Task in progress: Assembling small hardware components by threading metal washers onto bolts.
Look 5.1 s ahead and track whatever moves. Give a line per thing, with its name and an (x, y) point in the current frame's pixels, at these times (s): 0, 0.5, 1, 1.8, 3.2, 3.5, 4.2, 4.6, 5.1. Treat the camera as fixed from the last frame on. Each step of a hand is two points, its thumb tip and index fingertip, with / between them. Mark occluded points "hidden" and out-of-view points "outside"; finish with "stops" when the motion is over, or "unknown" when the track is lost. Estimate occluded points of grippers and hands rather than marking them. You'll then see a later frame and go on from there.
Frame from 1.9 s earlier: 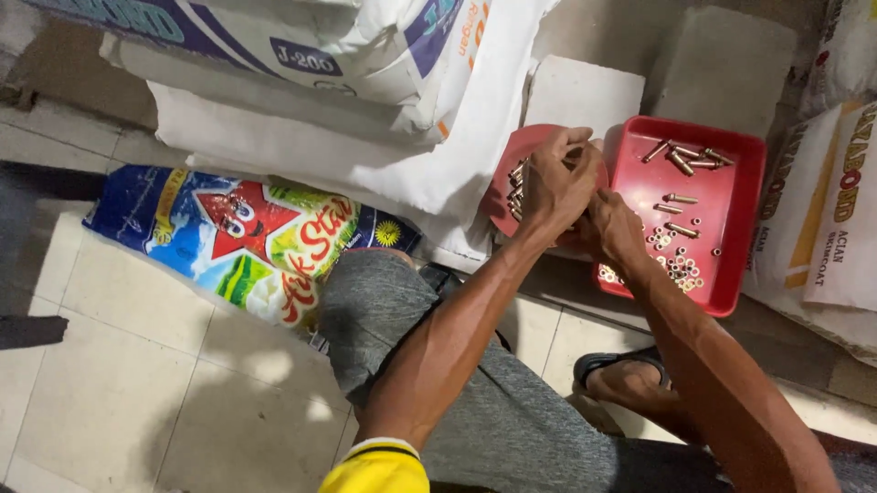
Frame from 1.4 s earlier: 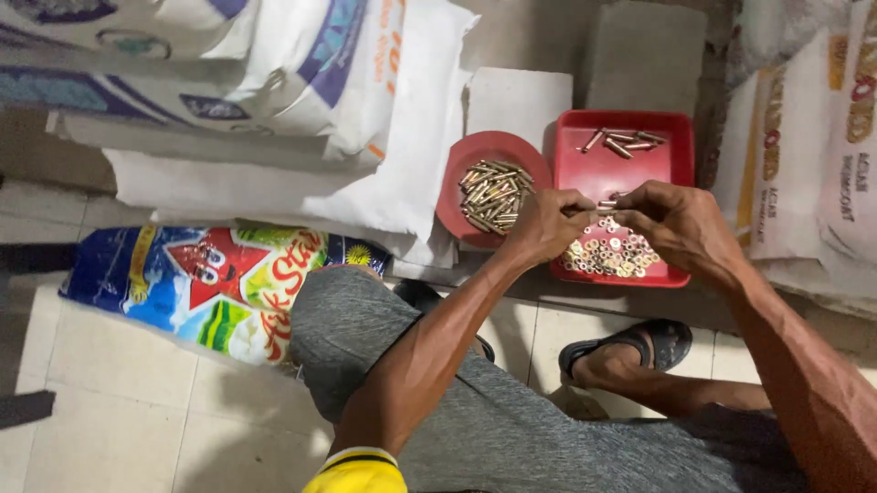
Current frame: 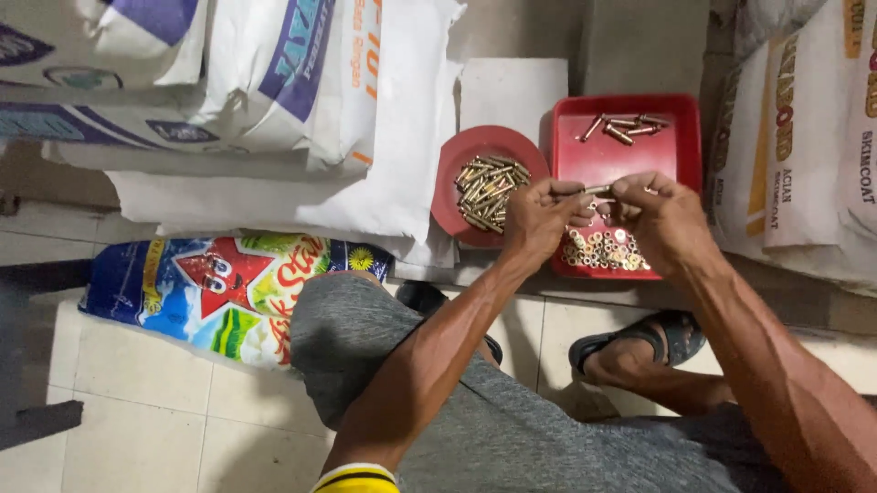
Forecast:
brass-colored anchor bolt: (598, 190) (621, 190) (598, 206) (585, 211) (581, 191) (578, 201) (600, 213) (599, 216) (603, 220)
left hand: (590, 196)/(580, 187) (601, 205)/(590, 184) (609, 219)/(614, 201) (589, 227)/(589, 216) (586, 207)/(591, 195) (580, 217)/(581, 206) (596, 232)/(605, 219) (586, 232)/(595, 223) (583, 235)/(590, 230)
right hand: (617, 186)/(625, 185) (654, 188)/(660, 189) (623, 200)/(626, 197) (629, 219)/(624, 210) (619, 224)/(617, 212) (607, 225)/(613, 216) (624, 210)/(622, 193) (620, 218)/(620, 212) (624, 208)/(628, 238)

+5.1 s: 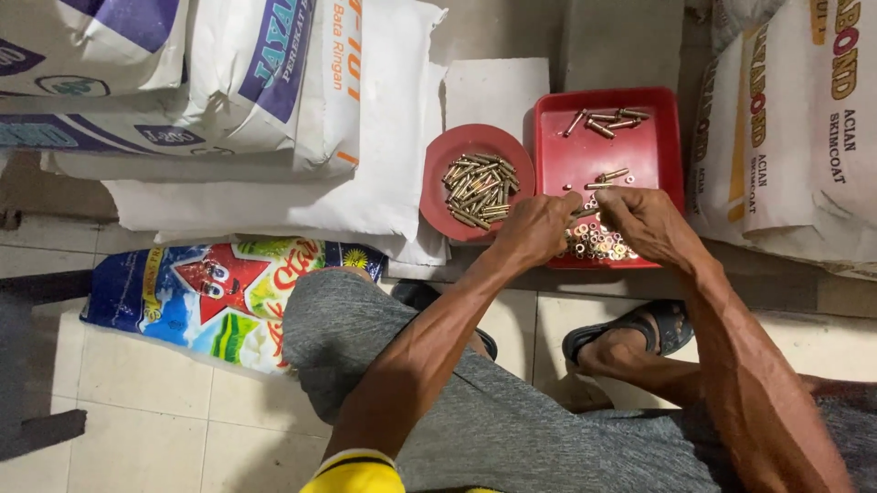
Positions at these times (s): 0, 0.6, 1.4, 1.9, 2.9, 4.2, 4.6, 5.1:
brass-colored anchor bolt: (585, 212) (579, 195) (609, 157) (629, 133) stops
brass-colored anchor bolt: hidden hidden hidden hidden (557, 198) (568, 202) (573, 203) (582, 196)
left hand: (564, 227)/(570, 221) (563, 210)/(566, 207) (471, 133)/(469, 126) (494, 142)/(493, 136) (556, 211)/(557, 206) (567, 218)/(567, 211) (574, 219)/(577, 211) (571, 215)/(577, 204)
right hand: (600, 198)/(606, 228) (600, 176)/(594, 214) (582, 165)/(593, 145) (503, 209)/(505, 203) (605, 242)/(602, 228) (617, 179)/(623, 172) (620, 222)/(616, 216) (601, 192)/(595, 179)

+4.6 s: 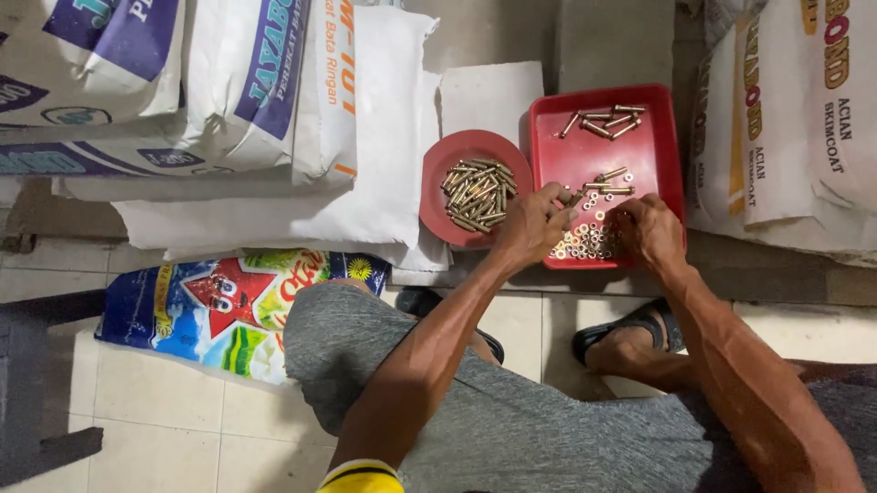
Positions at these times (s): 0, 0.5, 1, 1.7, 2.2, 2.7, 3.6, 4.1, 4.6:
brass-colored anchor bolt: (571, 200) (580, 192) (574, 200) (580, 210) (581, 204) (564, 192) (605, 139) stops
brass-colored anchor bolt: hidden hidden hidden hidden hidden hidden hidden (527, 170) (555, 181)
left hand: (572, 215)/(574, 207) (568, 211)/(574, 200) (565, 215)/(573, 208) (571, 223)/(572, 219) (568, 220)/(570, 214) (546, 210)/(552, 190) (463, 127)/(461, 113) (505, 159)/(498, 161) (562, 187)/(557, 180)
right hand: (621, 217)/(617, 211) (597, 187)/(590, 174) (593, 196)/(589, 189) (598, 199)/(604, 228) (596, 186)/(592, 205) (571, 185)/(570, 188) (510, 184)/(507, 183) (547, 177)/(550, 175) (598, 215)/(594, 205)

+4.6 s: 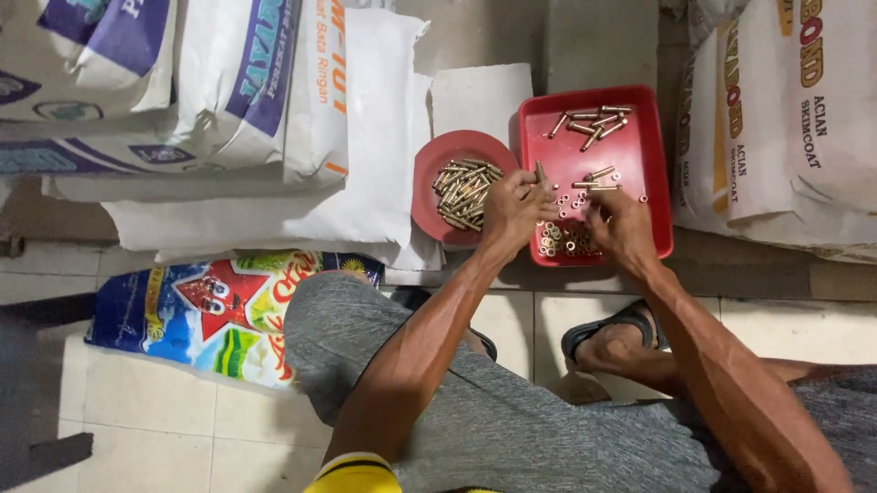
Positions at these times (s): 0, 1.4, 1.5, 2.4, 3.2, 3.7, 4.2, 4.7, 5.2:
brass-colored anchor bolt: (541, 178) (552, 207) (559, 203) (554, 198) (563, 201) (556, 208) (561, 206) stops
left hand: (547, 183)/(543, 177) (550, 222)/(555, 215) (554, 217)/(559, 206) (552, 220)/(555, 209) (554, 216)/(557, 212) (543, 218)/(545, 219) (545, 222)/(546, 223) (549, 218)/(546, 220) (555, 213)/(560, 217)
right hand: (584, 212)/(580, 202) (561, 208)/(569, 198) (559, 206)/(573, 189) (579, 213)/(583, 203) (573, 204)/(574, 189) (570, 204)/(569, 202) (575, 198)/(581, 218) (575, 207)/(569, 210) (585, 195)/(594, 226)

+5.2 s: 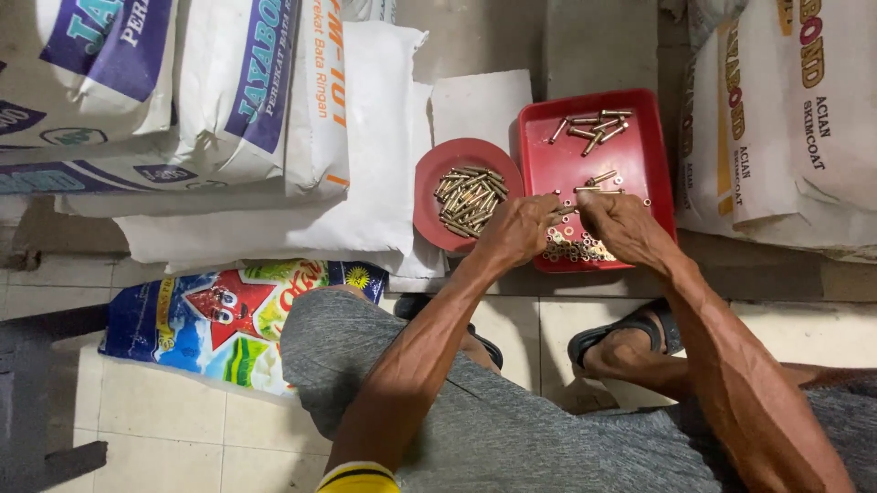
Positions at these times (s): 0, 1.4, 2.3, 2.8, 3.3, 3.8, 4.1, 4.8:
brass-colored anchor bolt: hidden hidden hidden (541, 188) (563, 196) (539, 197) (546, 205) (558, 215)
left hand: (557, 221)/(562, 225) (489, 148)/(481, 129) (444, 142)/(446, 133) (524, 189)/(529, 180) (562, 216)/(562, 207) (537, 213)/(539, 196) (545, 219)/(545, 212) (555, 231)/(558, 219)
right hand: (587, 202)/(597, 234) (604, 180)/(597, 178) (479, 203)/(479, 188) (557, 195)/(552, 188) (595, 180)/(591, 179) (591, 221)/(591, 213) (570, 193)/(580, 190) (561, 210)/(572, 193)

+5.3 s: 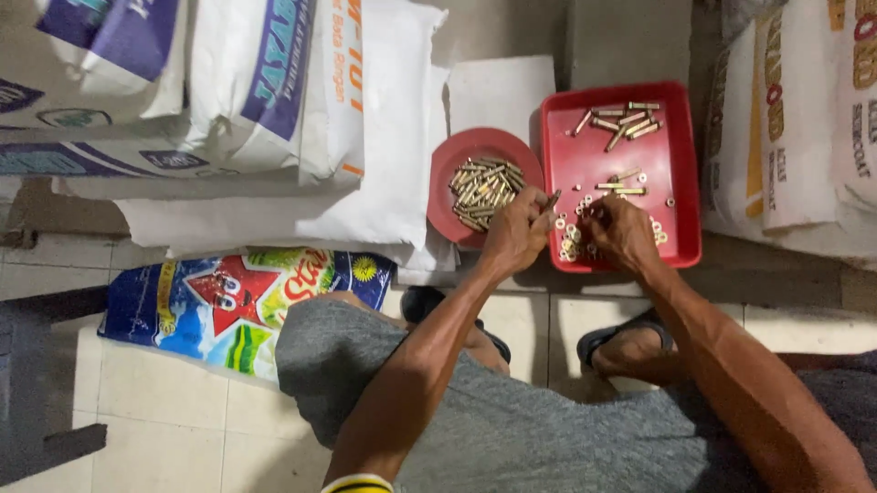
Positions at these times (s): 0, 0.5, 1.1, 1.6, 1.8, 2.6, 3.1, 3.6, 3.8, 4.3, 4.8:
brass-colored anchor bolt: (551, 201) (566, 207) (594, 215) (588, 219) (588, 218) (586, 207) hidden hidden hidden hidden hidden
left hand: (553, 217)/(552, 210) (563, 226)/(568, 217) (578, 227)/(587, 217) (576, 235)/(580, 226) (576, 235)/(577, 227) (568, 222)/(570, 220) (508, 158)/(501, 143) (465, 125)/(466, 110) (458, 122)/(460, 108) (491, 149)/(488, 134) (570, 217)/(579, 202)
right hand: (588, 225)/(587, 211) (592, 194)/(593, 181) (609, 212)/(605, 198) (603, 217)/(599, 204) (606, 212)/(604, 218) (592, 193)/(591, 212) (631, 188)/(621, 186) (560, 173)/(550, 167) (523, 168)/(527, 167) (525, 206)/(521, 201) (594, 207)/(591, 194)

